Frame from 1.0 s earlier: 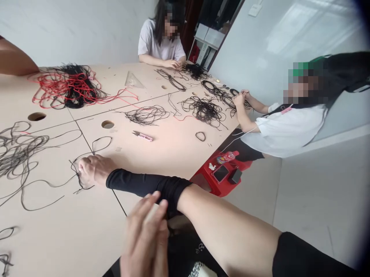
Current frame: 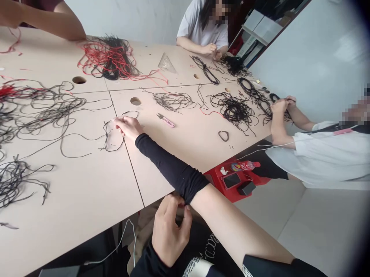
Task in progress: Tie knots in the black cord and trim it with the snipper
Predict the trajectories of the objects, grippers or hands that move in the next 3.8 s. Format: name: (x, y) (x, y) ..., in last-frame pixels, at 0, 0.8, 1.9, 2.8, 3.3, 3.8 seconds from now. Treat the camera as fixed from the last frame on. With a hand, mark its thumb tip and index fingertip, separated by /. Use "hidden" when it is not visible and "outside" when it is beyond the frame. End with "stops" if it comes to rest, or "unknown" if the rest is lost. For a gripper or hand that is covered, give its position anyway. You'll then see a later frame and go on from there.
left hand: (183, 207)/(185, 209) (66, 118)/(70, 119) (181, 157)/(180, 155) (155, 148)/(158, 156) (154, 157)/(154, 171) (173, 154)/(165, 169)

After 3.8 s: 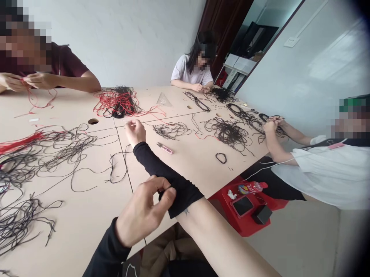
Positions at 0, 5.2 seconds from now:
left hand: (172, 185)/(167, 200) (57, 141)/(49, 140)
right hand: (125, 125)/(125, 127) (13, 251)/(36, 245)

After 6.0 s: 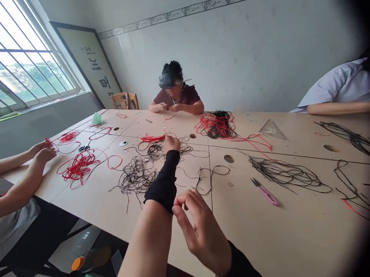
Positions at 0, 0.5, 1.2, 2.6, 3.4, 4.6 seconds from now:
left hand: (174, 141)/(173, 138) (181, 144)/(182, 139) (186, 150)/(188, 144) (186, 148)/(187, 144) unknown
right hand: (176, 211)/(174, 218) (178, 183)/(177, 189) (174, 189)/(172, 187) (130, 244)/(150, 240) (164, 256)/(167, 243) (130, 209)/(154, 212)

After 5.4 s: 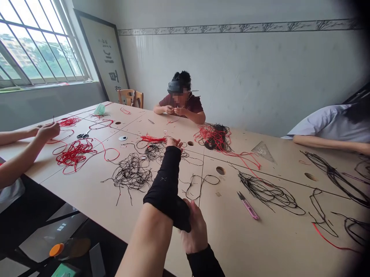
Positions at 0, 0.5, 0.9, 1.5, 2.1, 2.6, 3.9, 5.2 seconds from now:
right hand: (186, 199)/(180, 212) (147, 189)/(166, 199) unknown

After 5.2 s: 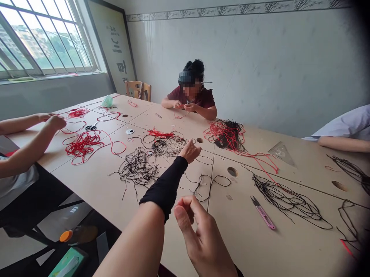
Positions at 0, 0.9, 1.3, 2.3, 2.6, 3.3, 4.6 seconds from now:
left hand: (192, 152)/(196, 152) (178, 132)/(179, 133) (178, 133)/(179, 134) (243, 203)/(239, 204) (234, 193)/(229, 194) (214, 169)/(215, 166) (203, 181)/(202, 184)
right hand: (173, 213)/(172, 218) (163, 245)/(164, 254) (171, 216)/(171, 219) (234, 160)/(221, 171) (232, 169)/(223, 180) (203, 198)/(202, 200) (213, 187)/(213, 182)

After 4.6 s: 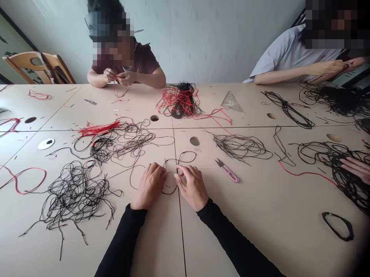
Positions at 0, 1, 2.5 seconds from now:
knotted black cord: (171, 175) (172, 176) (179, 174)
right hand: (177, 175)/(176, 168) (178, 172)/(176, 176) (183, 169)/(183, 173)

